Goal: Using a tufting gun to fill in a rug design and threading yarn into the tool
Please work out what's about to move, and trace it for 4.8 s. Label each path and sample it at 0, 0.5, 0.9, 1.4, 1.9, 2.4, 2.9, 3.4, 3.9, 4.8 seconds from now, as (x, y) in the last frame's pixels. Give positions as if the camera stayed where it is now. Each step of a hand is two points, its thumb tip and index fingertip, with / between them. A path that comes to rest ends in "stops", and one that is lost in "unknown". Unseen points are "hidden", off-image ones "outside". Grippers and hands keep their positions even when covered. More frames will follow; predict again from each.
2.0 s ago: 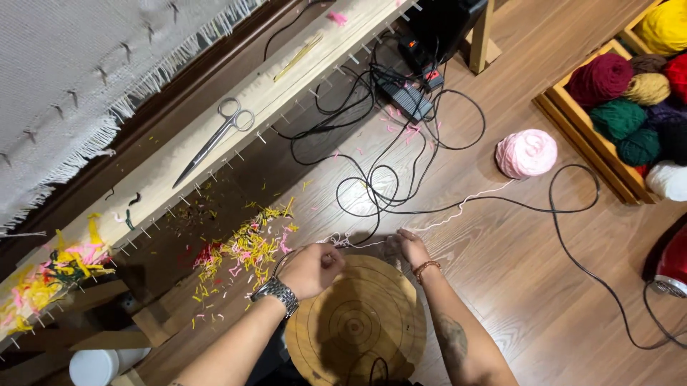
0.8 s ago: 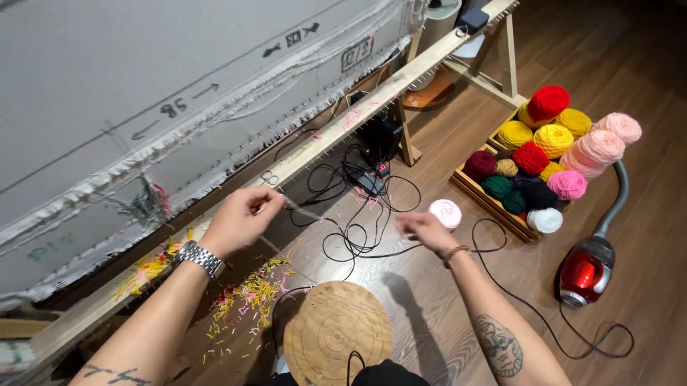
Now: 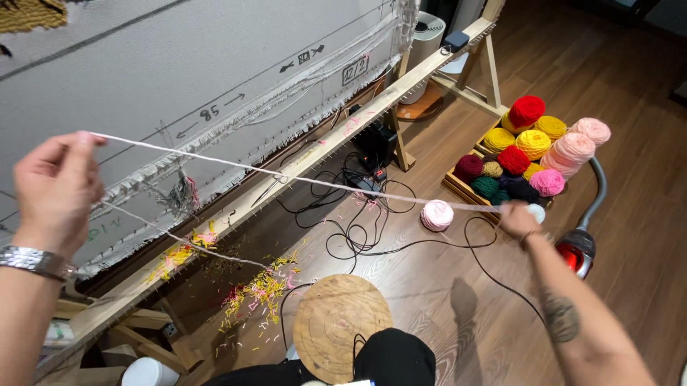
light pink yarn strand: (301, 179) (443, 174) (382, 260) (423, 256) (312, 273) (317, 299) (294, 263) (283, 235) (329, 265) outside
left hand: (89, 134)/(103, 143) (276, 212)/(280, 220) (383, 249)/(386, 255) (208, 301)/(212, 303) (302, 267)/(305, 259) (245, 291)/(246, 282) (229, 285)/(231, 275) (270, 225)/(267, 221) (166, 127)/(157, 135) (285, 296)/(274, 296)
right hand: (502, 204)/(504, 214) outside (385, 271)/(372, 263) (586, 230)/(595, 248) (318, 284)/(321, 302) (393, 237)/(397, 218) (356, 245)/(355, 261) (297, 244)/(288, 254) (336, 263)/(326, 273) outside

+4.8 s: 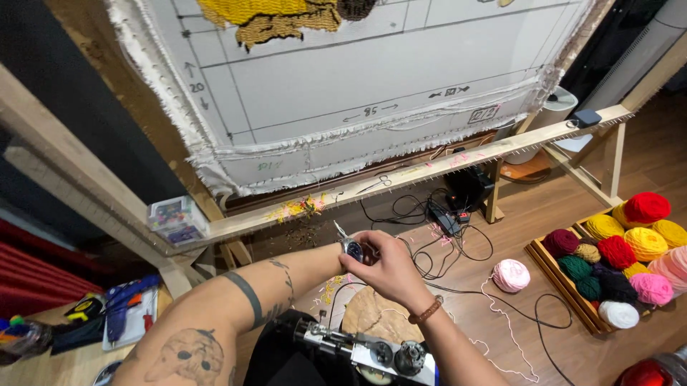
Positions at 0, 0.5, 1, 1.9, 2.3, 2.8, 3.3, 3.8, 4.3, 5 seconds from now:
light pink yarn strand: (376, 306) (372, 326) (373, 343) (310, 332) (309, 330) (304, 324) (298, 323) (287, 327) (274, 334) (262, 328)
wire threader with yarn tassel: hidden hidden (249, 295) (241, 349) (241, 347) (241, 346) (241, 343) hidden hidden hidden
left hand: (392, 246)/(381, 245) (374, 267)/(375, 257) (313, 286)/(316, 281) (296, 342)/(301, 325) (295, 342)/(301, 326) (294, 337)/(303, 322) (292, 329)/(299, 324) (237, 340)/(252, 325) (257, 339)/(262, 328) (256, 339)/(261, 327)
right hand: (340, 263)/(351, 248) (345, 281)/(345, 273) (356, 307)/(356, 298) (318, 337)/(318, 328) (320, 334)/(318, 326) (310, 337)/(306, 319) (301, 339)/(299, 318) (286, 312)/(287, 304) (275, 323)/(271, 319) (262, 329)/(262, 328)

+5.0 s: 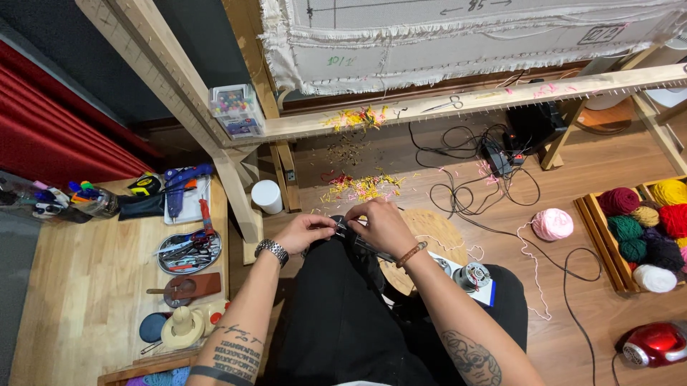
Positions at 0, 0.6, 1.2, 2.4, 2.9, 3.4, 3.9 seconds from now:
light pink yarn strand: (348, 223) (345, 222) (364, 211) (363, 216) (347, 217) (342, 223) (341, 225)
left hand: (332, 233)/(335, 223) (336, 240)/(335, 219) (357, 221)/(361, 215) (359, 225)/(363, 210) (337, 225)/(342, 211) (323, 238)/(333, 216) (313, 235)/(317, 232)
right hand: (349, 223)/(347, 223) (344, 227)/(351, 227) (374, 215)/(367, 205) (367, 223)/(361, 214) (350, 224)/(349, 218) (349, 229)/(348, 223) (349, 235)/(346, 226)

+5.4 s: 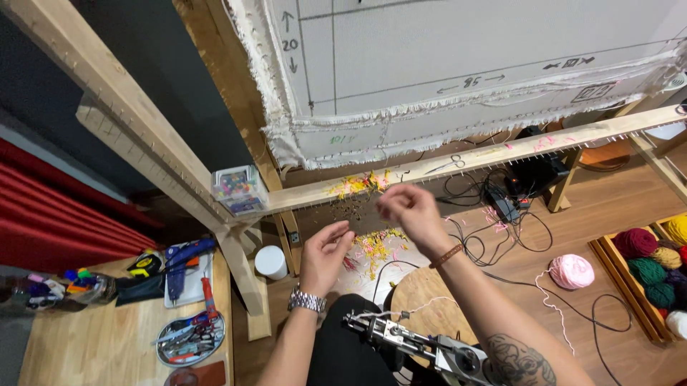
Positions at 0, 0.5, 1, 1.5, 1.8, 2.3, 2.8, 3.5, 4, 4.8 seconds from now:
tufting gun with blue handle: (429, 348) (429, 348) (429, 348) (437, 355) (441, 353) (441, 351) (442, 352) (444, 349) (486, 258) (536, 210)
light pink yarn strand: (403, 312) (403, 312) (403, 312) (403, 312) (412, 323) (428, 334) (438, 344) (450, 350) (472, 204) (566, 94)
wire threader with yarn tassel: (351, 258) (386, 134) (376, 149) stops
left hand: (352, 234)/(347, 222) (329, 266)/(332, 260) (328, 286)/(333, 282) (368, 362)/(358, 300) (380, 379)/(378, 330) outside/(381, 345) outside/(382, 347) (391, 371)/(390, 348) (443, 237)/(439, 232) (530, 123)/(520, 111)
right hand: (380, 202)/(381, 197) (421, 92)/(423, 93) (401, 102)/(404, 99) (417, 277)/(399, 275) (425, 358)/(420, 359) (459, 380)/(458, 382) outside/(470, 385) outside (610, 313)/(618, 272) outside

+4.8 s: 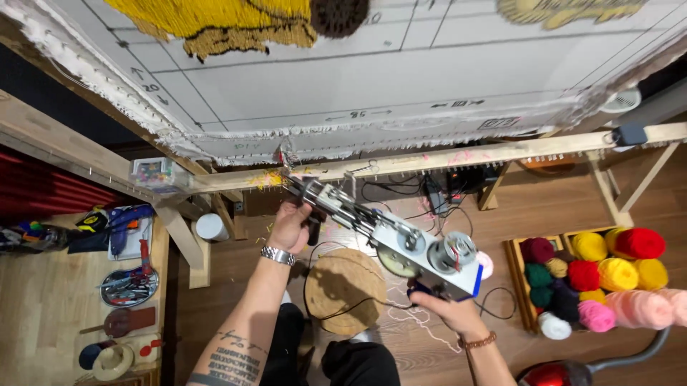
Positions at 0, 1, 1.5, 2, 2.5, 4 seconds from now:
tufting gun with blue handle: (389, 238) outside outside hidden hidden hidden
light pink yarn strand: (349, 184) outside outside hidden hidden hidden
left hand: (314, 205)/(315, 191) outside outside unknown
right hand: (412, 297)/(419, 270) outside outside unknown

